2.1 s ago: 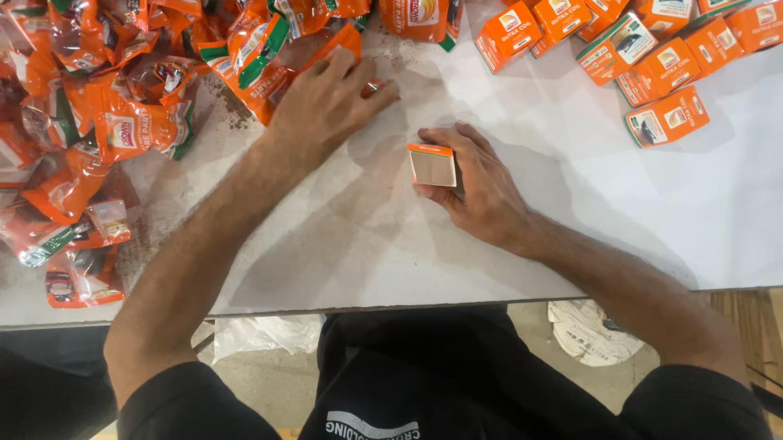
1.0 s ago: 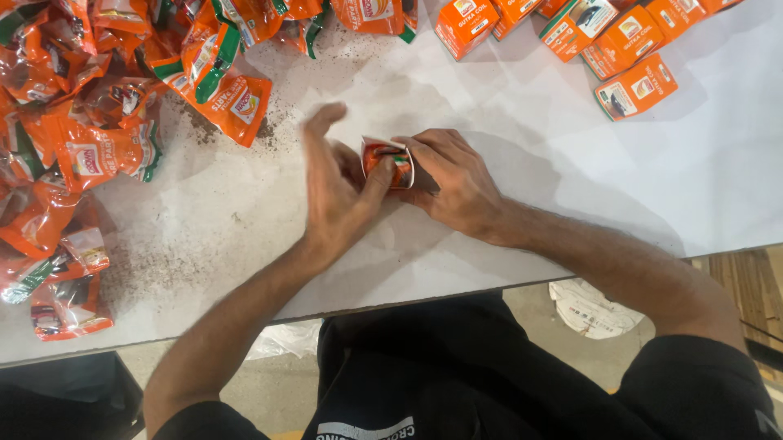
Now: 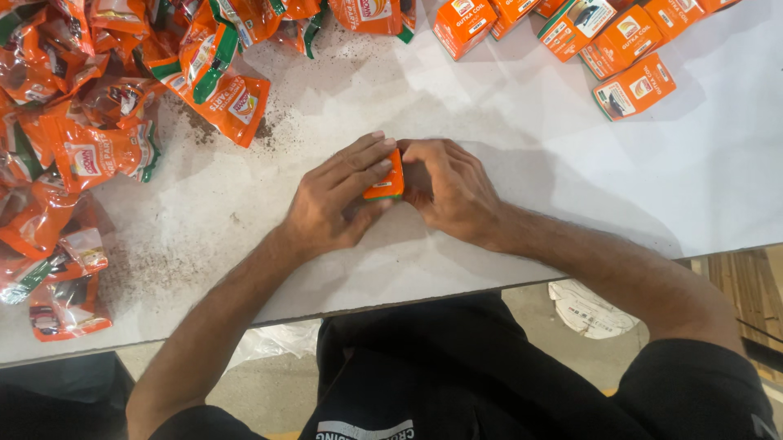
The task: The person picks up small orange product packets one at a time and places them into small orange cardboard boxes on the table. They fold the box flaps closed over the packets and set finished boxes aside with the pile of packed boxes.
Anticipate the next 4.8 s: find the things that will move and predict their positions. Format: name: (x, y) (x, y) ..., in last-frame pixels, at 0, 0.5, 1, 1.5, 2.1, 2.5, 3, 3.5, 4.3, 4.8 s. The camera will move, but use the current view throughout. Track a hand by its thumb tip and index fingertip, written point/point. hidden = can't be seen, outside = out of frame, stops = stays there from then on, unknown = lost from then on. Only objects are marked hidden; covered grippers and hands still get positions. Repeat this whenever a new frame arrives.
small orange cardboard box: (384, 175) (394, 165) (443, 54) stops
small orange cardboard box: hidden hidden hidden (400, 154) (407, 167) (400, 157) (386, 164) (389, 166) (385, 171) (464, 26)
orange product packet: (232, 104) (232, 104) (232, 104) (228, 90) (389, 176) (395, 158) (379, 158) hidden hidden hidden
left hand: (379, 195)/(375, 160) (380, 211)/(362, 184) outside (253, 127)/(275, 85) (382, 190)/(378, 175) (384, 164)/(380, 147) (376, 153)/(372, 144) (375, 167)/(378, 146) (374, 211)/(368, 173) unknown
right hand: (402, 193)/(409, 158) (399, 190)/(408, 146) (390, 172)/(405, 106) (396, 183)/(404, 118) (401, 196)/(397, 140) (401, 198)/(399, 137) (398, 196)/(396, 149) (398, 191)/(404, 164) (390, 188)/(376, 147) (415, 97)/(421, 25)

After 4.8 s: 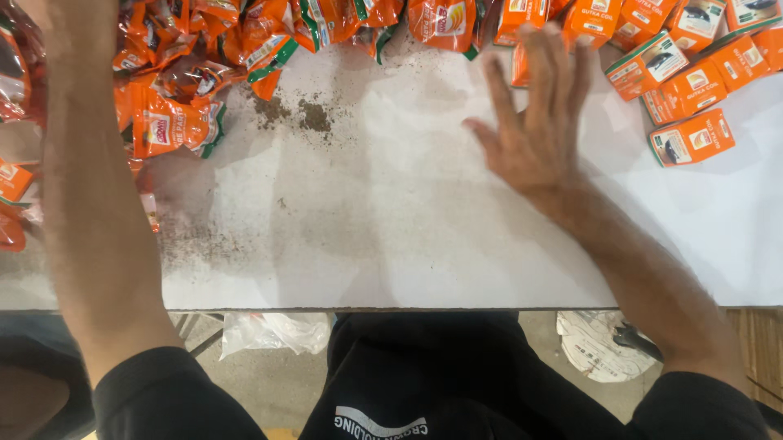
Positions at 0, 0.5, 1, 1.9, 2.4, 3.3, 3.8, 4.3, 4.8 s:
small orange cardboard box: (531, 61) (572, 52) stops
small orange cardboard box: hidden hidden (429, 172) (429, 185) (416, 180) (430, 182) (501, 78) (510, 57) (510, 57)
orange product packet: (269, 61) (269, 61) (290, 42) (434, 187) (422, 180) hidden hidden hidden hidden
orange product packet: hidden hidden hidden (276, 61) (276, 61) (276, 61) (276, 61) (276, 61) (284, 47)
right hand: (473, 119)/(495, 56) (429, 189)/(457, 110) (434, 208)/(439, 147) (434, 213)/(444, 158) (436, 211)/(439, 175) (443, 205)/(462, 171) (465, 137)/(502, 87) (443, 163)/(480, 85) (440, 193)/(451, 129)

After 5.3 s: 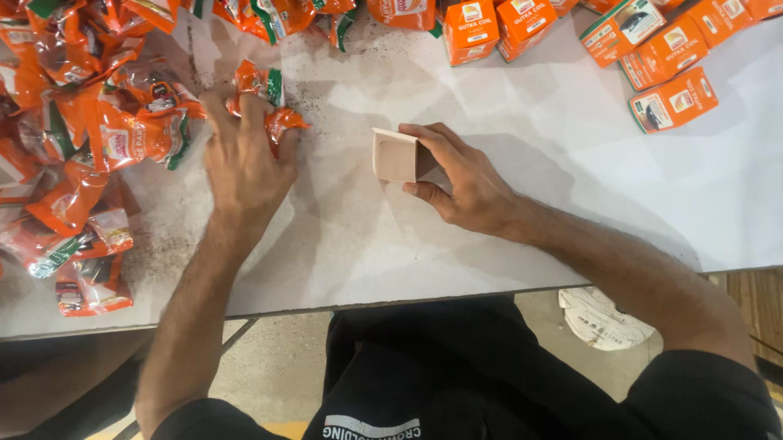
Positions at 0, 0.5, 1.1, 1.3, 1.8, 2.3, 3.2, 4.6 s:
small orange cardboard box: (399, 156) (394, 160) (392, 160) (399, 157) (377, 154) (379, 159) (390, 162) (503, 3)
orange product packet: (259, 98) (293, 109) (276, 132) (381, 157) (377, 155) (379, 162) hidden hidden
orange product packet: (284, 125) (317, 131) (296, 123) (289, 120) stops
left hand: (292, 135)/(265, 103) (293, 130)/(274, 92) (304, 144)/(272, 133) (376, 175)/(380, 160) (391, 158)/(364, 135) (372, 168)/(390, 141) (387, 186)/(380, 172) (191, 3)/outside
right hand: (406, 189)/(404, 130) (402, 188)/(394, 134) (402, 185)/(393, 131) (407, 184)/(400, 129) (417, 192)/(406, 128) (414, 187)/(390, 152) (409, 185)/(408, 148) (367, 170)/(374, 86)

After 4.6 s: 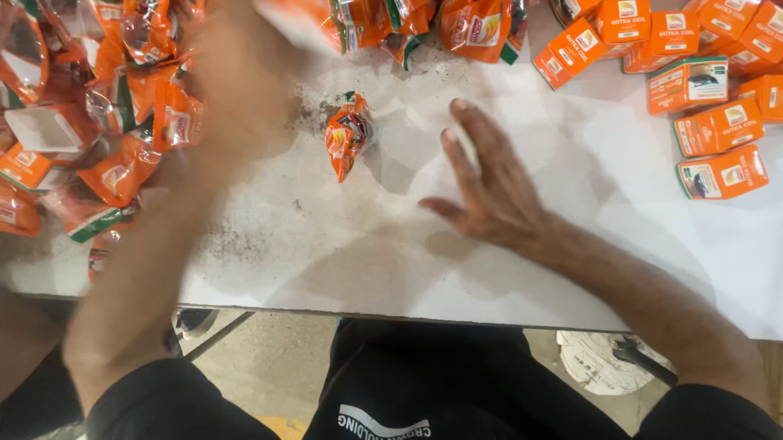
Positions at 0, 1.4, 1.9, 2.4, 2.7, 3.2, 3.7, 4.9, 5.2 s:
small orange cardboard box: (300, 22) (455, 197) (437, 184) (442, 191) (441, 190) (452, 188) (452, 183) hidden hidden
orange product packet: (346, 133) (450, 197) (428, 184) (434, 191) hidden hidden hidden hidden hidden
left hand: (289, 32)/outside (434, 193)/(448, 179) (425, 176)/(415, 176) (428, 181)/(441, 180) (432, 188)/(435, 170) (446, 213)/(446, 195) (436, 203)/(426, 193) (290, 98)/(268, 53) (319, 143)/(328, 80)
right hand: (420, 205)/(450, 137) (445, 224)/(452, 178) (450, 217)/(453, 179) (447, 217)/(452, 191) (447, 219)/(460, 205) (455, 210)/(475, 177) (448, 206)/(463, 151) (429, 204)/(452, 129) (435, 209)/(443, 156)

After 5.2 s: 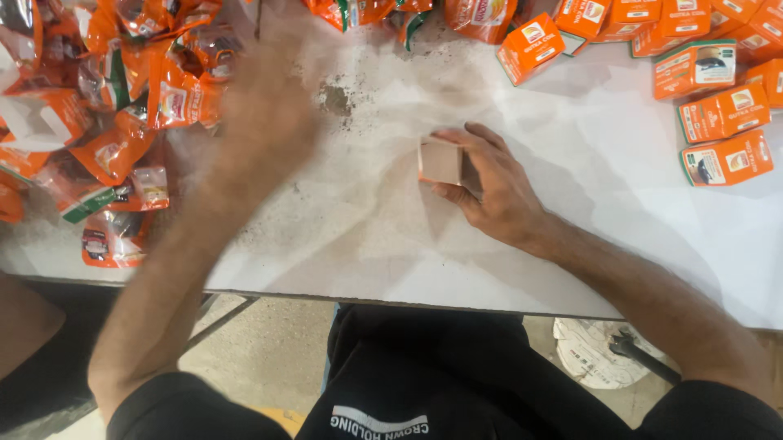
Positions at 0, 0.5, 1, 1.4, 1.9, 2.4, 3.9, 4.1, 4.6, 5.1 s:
small orange cardboard box: (442, 161) (430, 174) (443, 178) (429, 174) (427, 163) (427, 179) (531, 66) (522, 84) stops
orange product packet: hidden (356, 100) (442, 176) (438, 173) (431, 169) hidden hidden hidden hidden hidden
orange product packet: hidden hidden hidden hidden hidden hidden hidden hidden (296, 11) (414, 176)
left hand: (315, 123)/(325, 55) (347, 113)/(338, 92) (441, 197)/(427, 170) (423, 163)/(417, 150) (421, 182)/(442, 158) (427, 199)/(439, 166) unknown
right hand: (433, 193)/(442, 138) (439, 204)/(441, 147) (444, 201)/(450, 153) (439, 202)/(452, 154) (442, 195)/(446, 154) (447, 198)/(457, 170) (455, 138)/(477, 89) (443, 164)/(477, 85) (444, 181)/(451, 129) (444, 191)/(454, 138)

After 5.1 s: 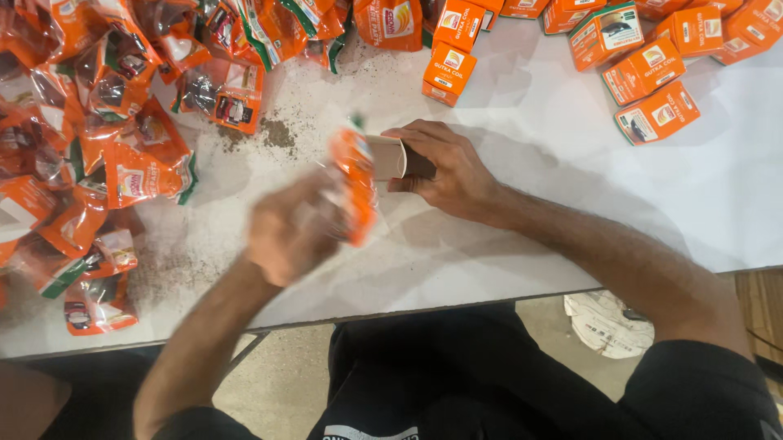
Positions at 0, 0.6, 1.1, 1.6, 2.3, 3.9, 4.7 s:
small orange cardboard box: (391, 159) (395, 155) (381, 150) (382, 158) (387, 164) (529, 33) (529, 33)
small orange cardboard box: hidden hidden hidden hidden hidden outside (386, 158)
orange product packet: (349, 181) (392, 159) (384, 155) hidden hidden hidden hidden
orange product packet: (226, 95) (226, 95) (226, 95) (226, 95) (226, 95) (226, 95) (311, 128)
left hand: (334, 188)/(322, 181) (388, 169)/(385, 141) (372, 143)/(369, 137) (378, 156)/(380, 152) (388, 191)/(383, 173) outside (310, 148)/(298, 115)
right hand: (394, 190)/(389, 136) (396, 189)/(392, 138) (394, 183)/(404, 120) (393, 186)/(390, 151) (399, 189)/(416, 151) (380, 142)/(391, 52) (395, 186)/(392, 134)

